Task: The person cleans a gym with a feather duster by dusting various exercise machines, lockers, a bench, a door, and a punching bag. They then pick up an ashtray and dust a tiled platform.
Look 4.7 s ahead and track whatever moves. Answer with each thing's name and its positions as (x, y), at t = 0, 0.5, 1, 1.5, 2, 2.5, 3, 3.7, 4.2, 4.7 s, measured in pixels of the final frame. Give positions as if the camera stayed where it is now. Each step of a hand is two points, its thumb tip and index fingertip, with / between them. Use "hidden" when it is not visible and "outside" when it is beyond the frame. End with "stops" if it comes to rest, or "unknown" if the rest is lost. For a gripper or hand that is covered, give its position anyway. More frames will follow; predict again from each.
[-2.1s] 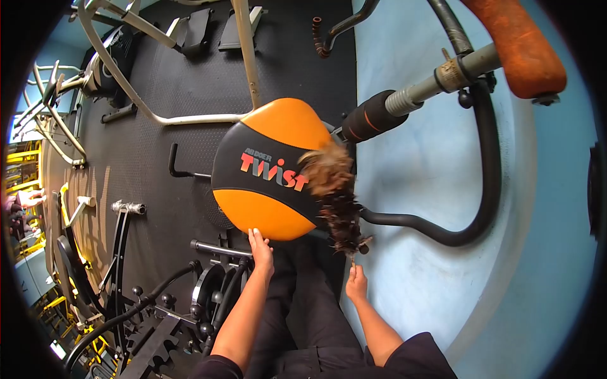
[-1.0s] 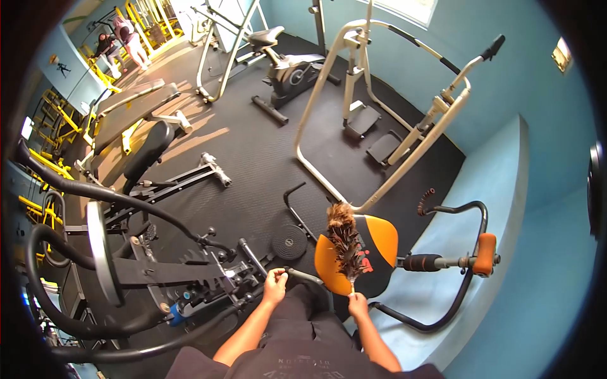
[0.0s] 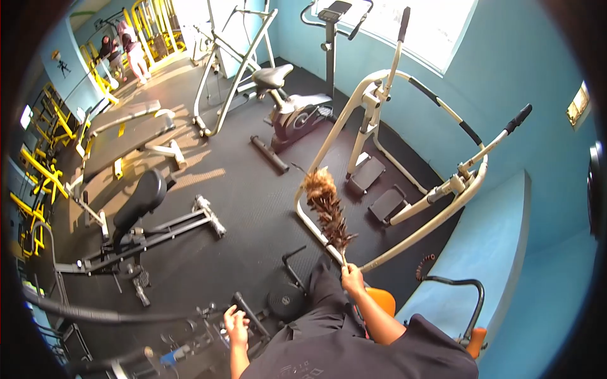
brown feather duster: (328, 211) (358, 160) (384, 113) (386, 107) (432, 167) (506, 156) (425, 46) (424, 144) (376, 170) (404, 196)
left hand: (239, 313)/(235, 307) (275, 198)/(271, 195) (319, 134)/(317, 132) (342, 99)/(343, 97) (389, 101)/(393, 97) (404, 91)/(407, 88) (399, 59)/(393, 50) (390, 82)/(388, 74) (382, 131)/(389, 130) (370, 160)/(374, 158)
right hand: (344, 267)/(344, 268) (370, 208)/(369, 211) (364, 144)/(360, 143) (356, 131)/(358, 131) (414, 183)/(414, 187) (459, 156)/(466, 164) (419, 74)/(422, 69) (402, 158)/(407, 162) (373, 188)/(372, 189) (391, 210)/(392, 209)

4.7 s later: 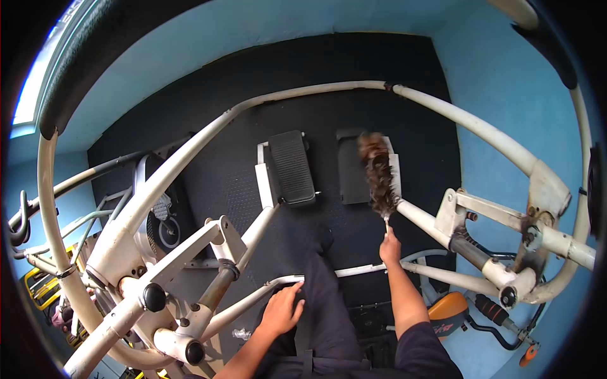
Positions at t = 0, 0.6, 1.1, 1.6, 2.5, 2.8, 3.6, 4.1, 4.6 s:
brown feather duster: (378, 176) (339, 277) outside (119, 344) (102, 302) (130, 324) (128, 319) (135, 322) (113, 297)
left hand: (303, 303)/(301, 284) (267, 352)/(260, 331) (168, 368)/(151, 355) (162, 371)/(149, 362) (114, 341)/(121, 327) (107, 319)/(113, 311) (102, 312)/(111, 308) stops
right hand: (385, 237)/(384, 229) (359, 320)/(358, 315) outside (151, 371)/(148, 364) (142, 355)/(136, 349) (168, 378)/(168, 374) (159, 370)/(158, 365) (168, 376)/(169, 372) (157, 355)/(153, 350)

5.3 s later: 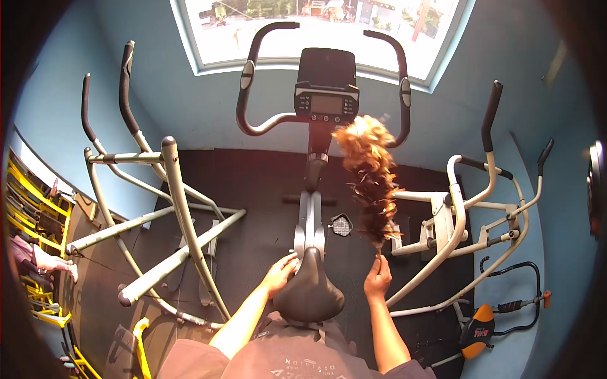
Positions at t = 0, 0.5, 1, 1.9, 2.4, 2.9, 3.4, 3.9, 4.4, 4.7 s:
brown feather duster: (373, 183) (319, 93) (254, 99) (266, 133) (346, 43) (401, 120) (398, 182) (373, 239) (312, 255) (203, 270)
left hand: (295, 263)/(298, 256) (262, 240)/(265, 228) (251, 239)/(252, 226) (250, 250)/(251, 236) (253, 255)/(254, 241) (277, 256)/(279, 242) (287, 278)/(285, 265) (284, 294)/(276, 285) (248, 314)/(245, 306) (168, 318)/(160, 311)
right hand: (378, 261)/(380, 255) (362, 165)/(364, 162) (318, 160)/(319, 157) (300, 217)/(299, 214) (365, 113)/(364, 114) (431, 189)/(432, 189) (389, 262)/(392, 255) (378, 298)/(377, 298) (333, 322)/(333, 319) (251, 327)/(252, 322)

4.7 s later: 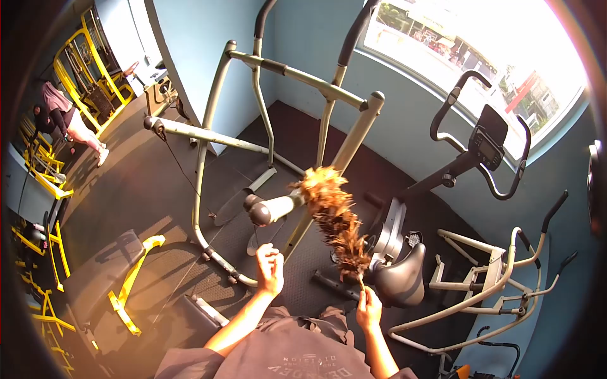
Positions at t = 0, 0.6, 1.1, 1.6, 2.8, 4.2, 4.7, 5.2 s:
brown feather duster: (338, 224) (342, 166) (280, 57) (260, 167) (192, 370) outside (90, 335) (141, 236)
left hand: (280, 258)/(271, 246) (257, 226)/(241, 204) (253, 227)/(244, 204) (259, 227)/(244, 201) (219, 377)/(220, 377) (169, 369)/outside (149, 363)/(143, 370) (133, 335)/(130, 334)
right hand: (364, 293)/(365, 289) (372, 233)/(374, 229) (300, 113)/(299, 107) (312, 193)/(313, 194) (214, 356)/(220, 355) outside (109, 329)/(104, 327) (163, 268)/(158, 264)

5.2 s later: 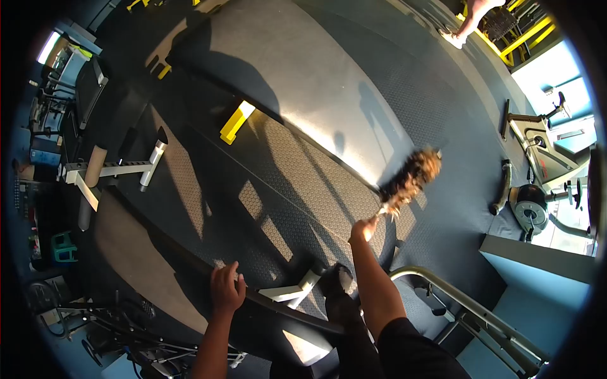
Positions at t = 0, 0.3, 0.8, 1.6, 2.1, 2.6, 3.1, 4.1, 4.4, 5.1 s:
brown feather duster: (408, 182) (380, 112) (153, 56) (157, 324) (118, 343) (67, 259) (54, 220) (62, 114) (71, 97) (104, 52)
left hand: (241, 278)/(238, 265) (237, 277)/(233, 268) (239, 279)/(233, 269) outside outside (92, 320)/(94, 319) (71, 281)/(74, 279) (57, 188)/(59, 188) (61, 149)/(63, 149) (78, 75)/(79, 77)
right hand: (362, 227)/(368, 219) (346, 147)/(353, 141) (203, 35)/(209, 36) outside/(225, 370) outside/(167, 378) (93, 301)/(94, 290) (61, 232)/(65, 234) (63, 125)/(65, 127) (72, 100)/(75, 100) (103, 59)/(105, 56)

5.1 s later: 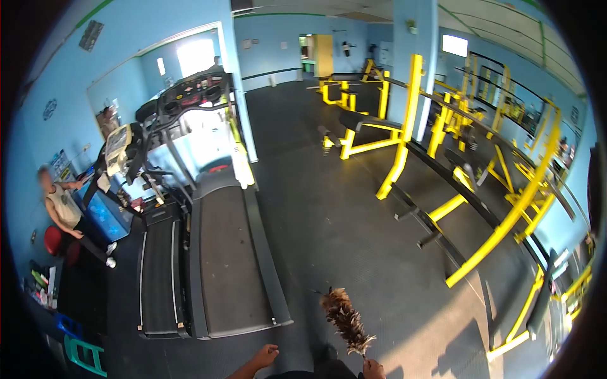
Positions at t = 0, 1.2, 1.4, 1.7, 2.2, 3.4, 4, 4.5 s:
brown feather duster: (347, 322) (326, 149) (323, 136) (307, 124) hidden (286, 101) (273, 91) (244, 78)
left hand: (278, 349)/(276, 346) (269, 182)/(269, 183) (267, 173)/(268, 173) (271, 147)/(271, 147) (271, 115)/(271, 117) (257, 97)/(257, 98) (248, 96)/(248, 97) (242, 89)/(241, 90)
right hand: (360, 366)/(363, 359) (330, 153)/(329, 156) (321, 137)/(320, 139) (315, 133)/(316, 134) (310, 120)/(311, 120) (292, 99)/(291, 99) (275, 91)/(275, 91) (255, 75)/(253, 75)

